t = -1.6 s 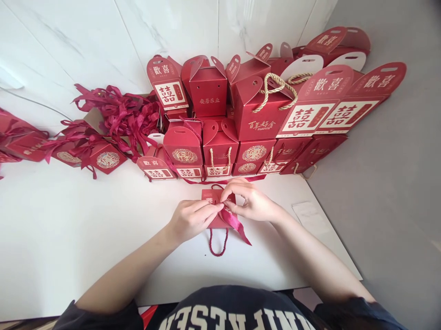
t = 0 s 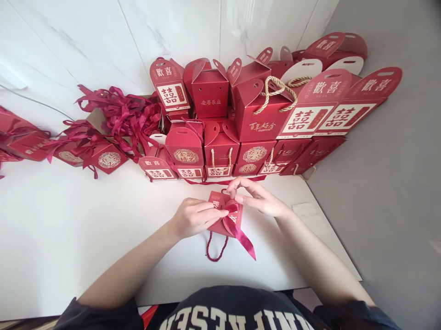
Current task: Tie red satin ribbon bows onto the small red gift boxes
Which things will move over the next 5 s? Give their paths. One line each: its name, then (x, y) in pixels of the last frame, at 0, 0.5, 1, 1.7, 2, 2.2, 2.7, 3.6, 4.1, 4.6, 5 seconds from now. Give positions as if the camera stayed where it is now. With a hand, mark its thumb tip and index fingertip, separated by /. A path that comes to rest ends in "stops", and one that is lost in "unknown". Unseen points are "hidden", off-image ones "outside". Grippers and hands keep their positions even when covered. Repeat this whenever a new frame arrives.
red satin ribbon: (231, 214) (230, 206) (235, 204) (223, 212) (221, 214) (223, 213) (220, 209) stops
left hand: (221, 213)/(227, 212) (220, 211)/(227, 211) (222, 214)/(228, 214) (222, 219)/(212, 215) (218, 217)/(205, 224) (215, 216)/(201, 222) (209, 204)/(195, 210) (206, 224)/(195, 228) (203, 218)/(195, 230) (197, 217)/(196, 222) (208, 208)/(197, 220)
right hand: (234, 202)/(229, 195) (242, 195)/(234, 191) (257, 200)/(247, 196) (229, 209)/(238, 213) (232, 209)/(243, 214) (238, 206)/(246, 213) (238, 216)/(250, 224) (235, 198)/(245, 208) (234, 205)/(244, 212) (235, 205)/(243, 212) (232, 208)/(245, 214)

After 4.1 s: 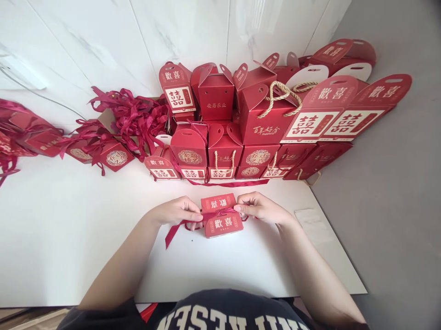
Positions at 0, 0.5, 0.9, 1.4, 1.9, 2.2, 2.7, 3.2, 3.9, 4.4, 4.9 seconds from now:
left hand: (204, 219)/(196, 230) (198, 217)/(197, 222) (210, 209)/(198, 220) (206, 206)/(195, 218) (198, 222)/(191, 231) (204, 218)/(196, 224) (209, 209)/(197, 221) (206, 215)/(189, 221) (196, 229)/(189, 231) (218, 217)/(214, 222) (225, 212)/(227, 208)
right hand: (235, 207)/(245, 215) (236, 207)/(244, 214) (233, 210)/(246, 217) (237, 210)/(250, 216) (237, 210)/(248, 216) (239, 208)/(246, 213) (237, 204)/(247, 212) (244, 209)/(259, 217) (242, 208)/(253, 217) (240, 206)/(250, 216) (243, 208)/(248, 218)

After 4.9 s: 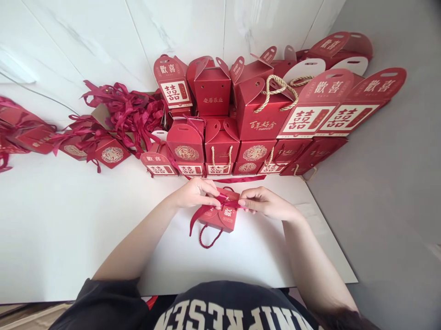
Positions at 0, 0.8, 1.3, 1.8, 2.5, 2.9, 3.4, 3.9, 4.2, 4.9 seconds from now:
small red gift box with cord handles: (220, 212) (220, 213) (220, 212) (219, 211) (218, 211) (220, 214) (215, 219) (216, 214) stops
red satin ribbon: (222, 202) (220, 202) (220, 201) (220, 201) (217, 206) (218, 210) (216, 209) (221, 201) (222, 199) (216, 202)
left hand: (222, 208)/(223, 204) (222, 205)/(219, 205) (223, 205)/(215, 199) (211, 204)/(212, 196) (208, 204)/(192, 214) (200, 220)/(197, 224) (208, 213)/(212, 215) (221, 204)/(218, 205) (220, 203)/(221, 198) (218, 209)/(224, 198)
right hand: (240, 203)/(245, 213) (225, 203)/(223, 200) (226, 198)/(224, 200) (235, 202)/(238, 206) (234, 204)/(245, 212) (237, 205)/(247, 214) (235, 208)/(243, 216) (235, 204)/(241, 213) (236, 202)/(242, 211) (225, 207)/(216, 204)

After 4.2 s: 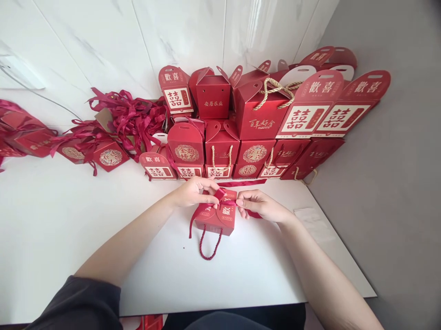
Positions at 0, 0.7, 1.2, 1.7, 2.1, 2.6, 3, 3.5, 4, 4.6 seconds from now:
red satin ribbon: (222, 200) (216, 202) (217, 201) (216, 200) (213, 203) (214, 201) (216, 203) (218, 204) (218, 210) (211, 205)
left hand: (220, 204)/(221, 199) (218, 210)/(224, 199) (221, 204)/(219, 200) (221, 204)/(211, 197) (220, 198)/(212, 196) (220, 209)/(214, 199) (219, 206)/(220, 204) (211, 204)/(218, 205) (207, 205)/(213, 210) (205, 205)/(201, 202)
right hand: (237, 202)/(243, 213) (226, 206)/(216, 204) (225, 193)/(222, 193) (221, 197)/(221, 196) (223, 201)/(222, 202) (228, 204)/(220, 207) (225, 203)/(222, 202) (227, 204)/(228, 206) (215, 204)/(213, 206) (216, 204)/(213, 206)

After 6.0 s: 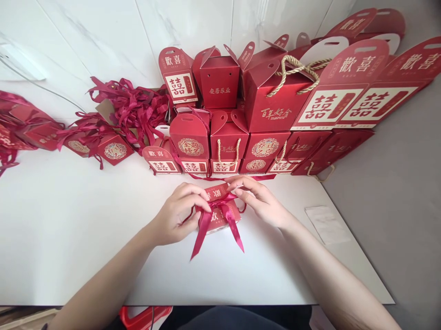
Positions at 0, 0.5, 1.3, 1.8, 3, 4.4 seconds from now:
small red gift box with cord handles: (218, 208) (217, 208) (216, 206) (216, 206) (208, 205) (212, 206)
red satin ribbon: (216, 204) (215, 205) (213, 203) (213, 204) (205, 204) (211, 202)
left hand: (199, 210)/(210, 212) (193, 207)/(207, 206) (197, 200)/(196, 205) (201, 210)/(204, 210) (194, 198)/(187, 206) (198, 198)/(193, 213)
right hand: (237, 191)/(228, 191) (229, 202)/(227, 202) (225, 199)/(225, 207) (222, 199)/(226, 207) (220, 199)/(223, 210) (230, 179)/(235, 187)

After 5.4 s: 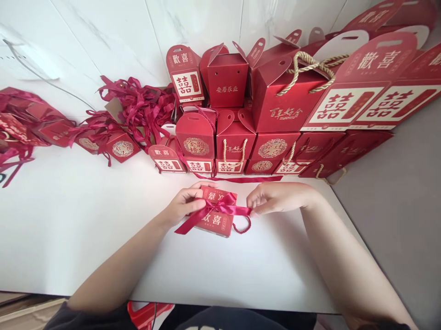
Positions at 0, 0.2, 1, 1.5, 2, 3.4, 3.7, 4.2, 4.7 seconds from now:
left hand: (207, 205)/(200, 211) (211, 219)/(215, 207) (209, 220)/(213, 211) (208, 219)/(208, 212) (201, 204)/(192, 210) (202, 198)/(186, 212) (202, 195)/(185, 208) (192, 198)/(180, 207) (199, 212)/(198, 207)
right hand: (252, 214)/(257, 217) (245, 187)/(239, 189) (230, 202)/(238, 210) (230, 200)/(237, 208) (232, 207)/(231, 210) (228, 202)/(240, 219) (234, 214)/(244, 230) (254, 180)/(249, 183) (229, 214)/(233, 219)

